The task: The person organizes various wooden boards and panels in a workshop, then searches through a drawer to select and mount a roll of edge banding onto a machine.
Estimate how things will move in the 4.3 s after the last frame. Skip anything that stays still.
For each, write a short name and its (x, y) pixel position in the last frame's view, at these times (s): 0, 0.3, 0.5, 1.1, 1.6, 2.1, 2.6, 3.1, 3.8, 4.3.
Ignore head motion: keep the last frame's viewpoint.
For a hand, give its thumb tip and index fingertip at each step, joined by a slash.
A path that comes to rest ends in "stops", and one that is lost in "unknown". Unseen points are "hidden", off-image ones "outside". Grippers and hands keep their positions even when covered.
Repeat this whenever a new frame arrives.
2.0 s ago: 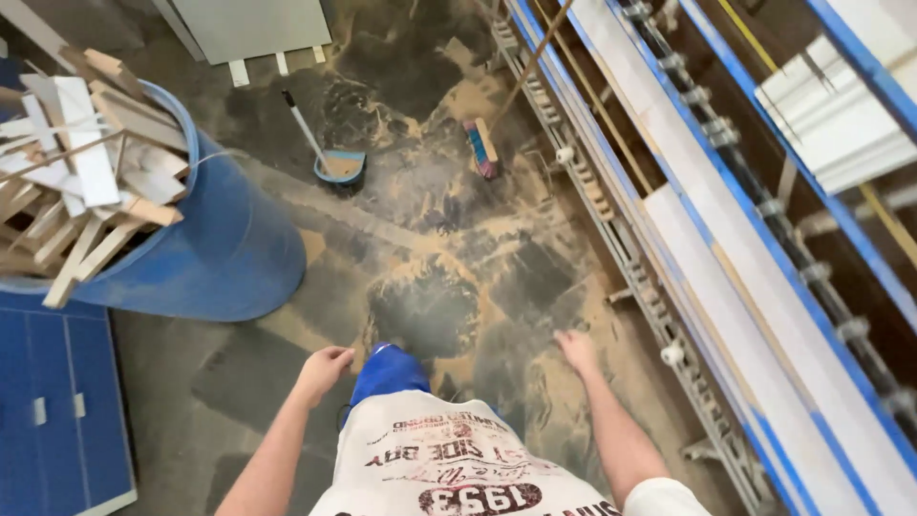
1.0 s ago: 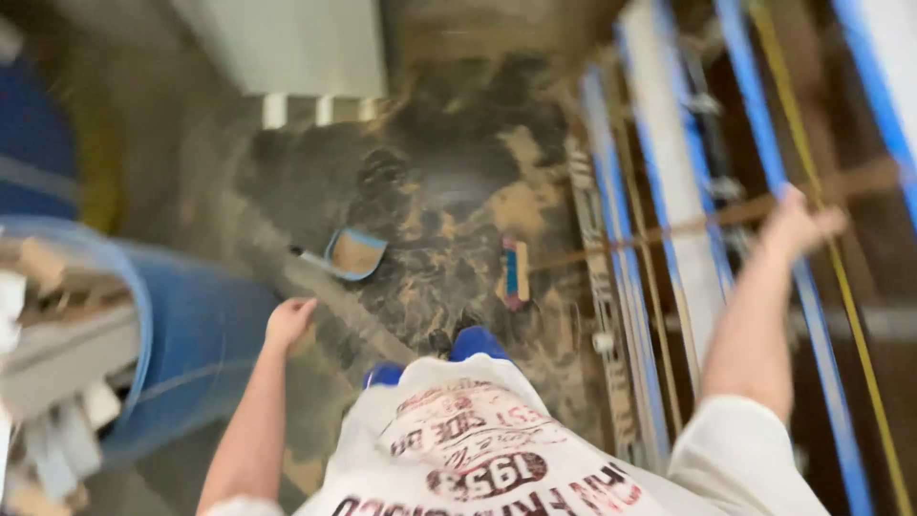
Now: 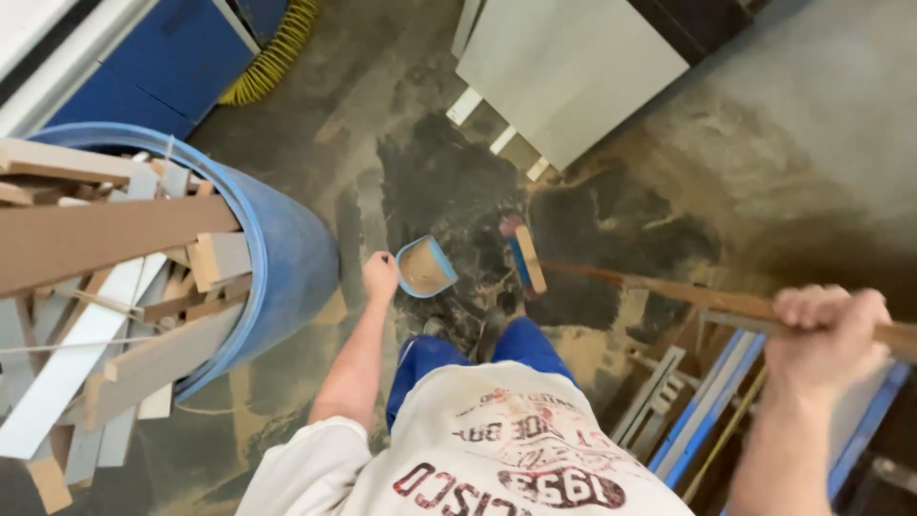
wooden-handled broom: (681, 291) (652, 115) (616, 1) outside outside outside (434, 54) hidden hidden hidden
blue long-handled dustpan: (423, 267) (415, 194) (409, 146) (387, 88) (385, 76) (370, 85) (370, 85) (370, 85) hidden hidden
left hand: (387, 257)/(391, 258) (382, 181)/(382, 180) (377, 128)/(375, 130) (355, 31)/(352, 40) (342, 25)/(334, 31) (386, 125)/(386, 137) (473, 276)/(474, 281) (413, 382)/(415, 381) outside outside
right hand: (847, 293)/(830, 337) (787, 28)/(774, 72) outside outside outside unknown

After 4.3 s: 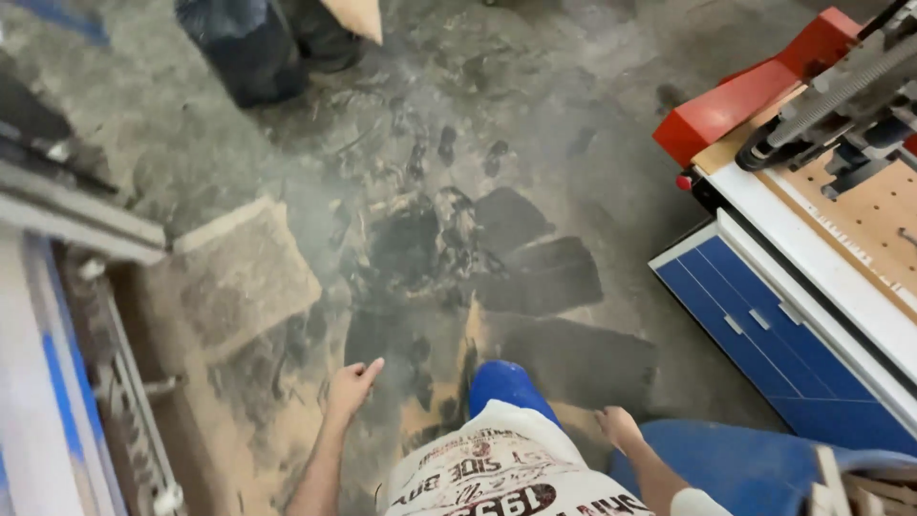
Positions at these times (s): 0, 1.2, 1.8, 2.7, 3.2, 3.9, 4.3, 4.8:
left hand: (382, 362)/(364, 384) (397, 18)/(396, 30) outside outside outside outside outside outside
right hand: (596, 413)/(602, 422) (524, 93)/(530, 102) (566, 31)/(567, 37) outside outside outside outside outside

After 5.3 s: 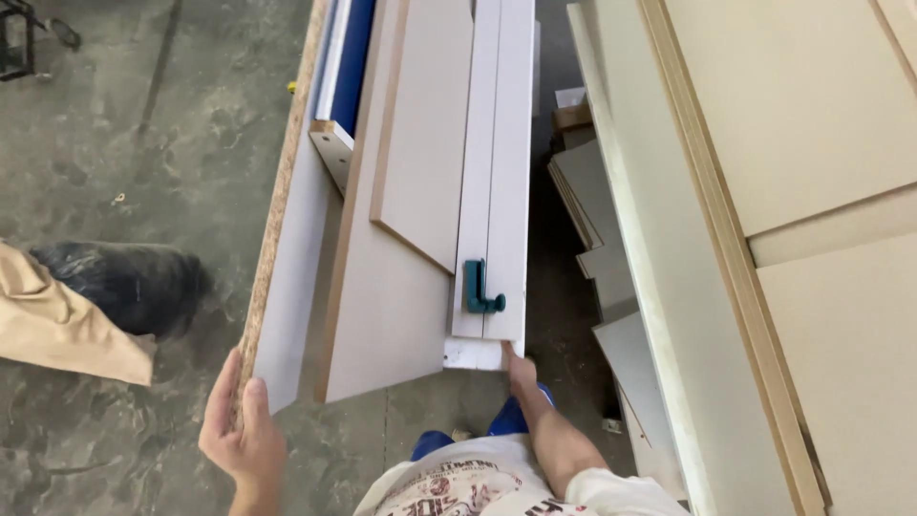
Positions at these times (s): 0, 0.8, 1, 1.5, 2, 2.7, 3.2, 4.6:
narrow board cart with clamps: (401, 186) (412, 78) (422, 56) outside outside outside outside outside
left hand: (249, 382)/(229, 361) (301, 122)/(285, 105) (309, 70)/(296, 48) outside outside outside outside outside
right hand: (503, 339)/(508, 366) (545, 237)/(521, 250) (521, 194)/(518, 225) (507, 128)/(514, 159) (508, 64)/(507, 97) outside/(513, 29) outside outside

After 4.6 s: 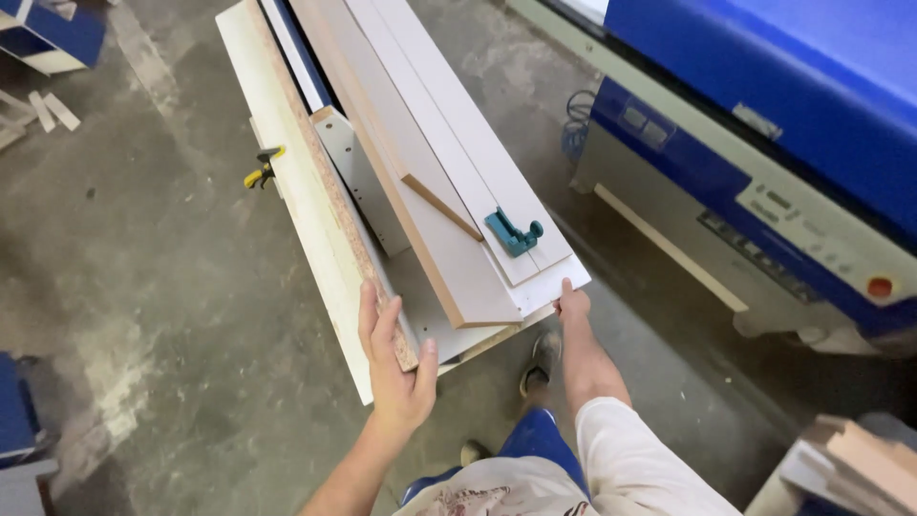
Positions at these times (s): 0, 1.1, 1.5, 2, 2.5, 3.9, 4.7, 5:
narrow board cart with clamps: (394, 172) (420, 43) outside (406, 82) (406, 82) (406, 82) (406, 82) hidden
left hand: (425, 338)/(396, 299) (479, 109)/(454, 66) outside outside outside outside outside outside
right hand: (569, 278)/(559, 299) (576, 177)/(572, 187) (415, 209)/(424, 221) (251, 420)/(256, 431) (177, 483)/(163, 477) unknown

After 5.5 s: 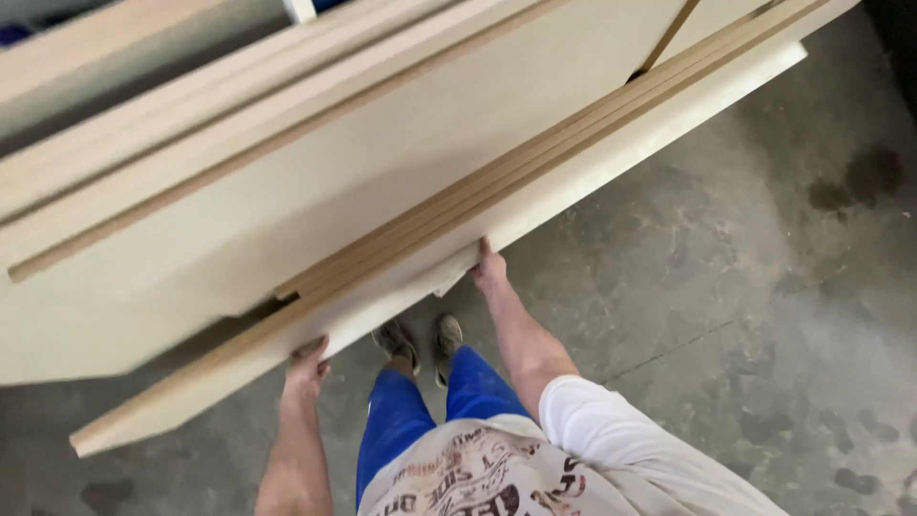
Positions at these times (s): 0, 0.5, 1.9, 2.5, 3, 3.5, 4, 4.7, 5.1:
large cart of beige panels: (387, 165) (422, 184) (569, 115) (593, 106) (578, 107) (586, 116) (646, 138) (664, 167) (484, 277)
left hand: (330, 337)/(313, 352) (366, 386)/(341, 395) (590, 289)/(598, 296) (649, 206)/(649, 209) (670, 178)/(668, 178) (675, 204)/(672, 206) (693, 258)/(688, 263) (708, 475)/(704, 474) (638, 515)/outside
right hand: (487, 237)/(483, 250) (513, 267)/(504, 279) (791, 150)/(785, 167) (818, 49)/(825, 35) (817, 43)/(833, 49) (821, 88)/(837, 94) (855, 157)/(865, 149) (854, 256)/(865, 256) (681, 365)/(680, 362)

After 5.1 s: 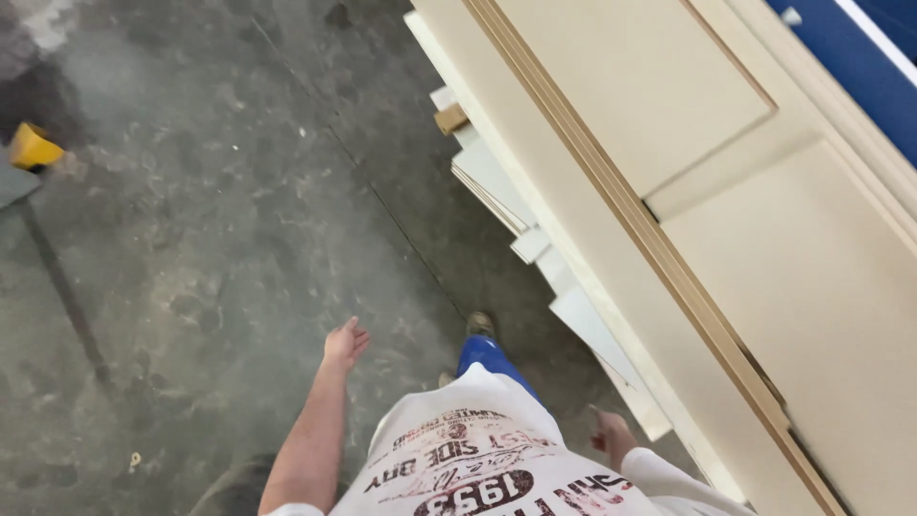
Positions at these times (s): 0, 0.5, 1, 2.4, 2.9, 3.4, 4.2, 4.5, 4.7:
large cart of beige panels: (702, 201) (702, 201) (702, 201) (540, 180) (507, 195) (514, 199) (611, 268) stops
left hand: (355, 317)/(357, 326) (361, 221)/(353, 227) (417, 106)/(405, 104) (392, 125)/(382, 121) (364, 153)/(357, 152) (362, 192)/(346, 188) (512, 407)/(507, 400) (585, 443)/(577, 438) (641, 471)/(628, 459)
right hand: (590, 404)/(598, 415) (503, 246)/(501, 258) (490, 196)/(486, 206) (442, 202)/(438, 210) (427, 263)/(421, 268) (392, 396)/(384, 394) outside outside outside

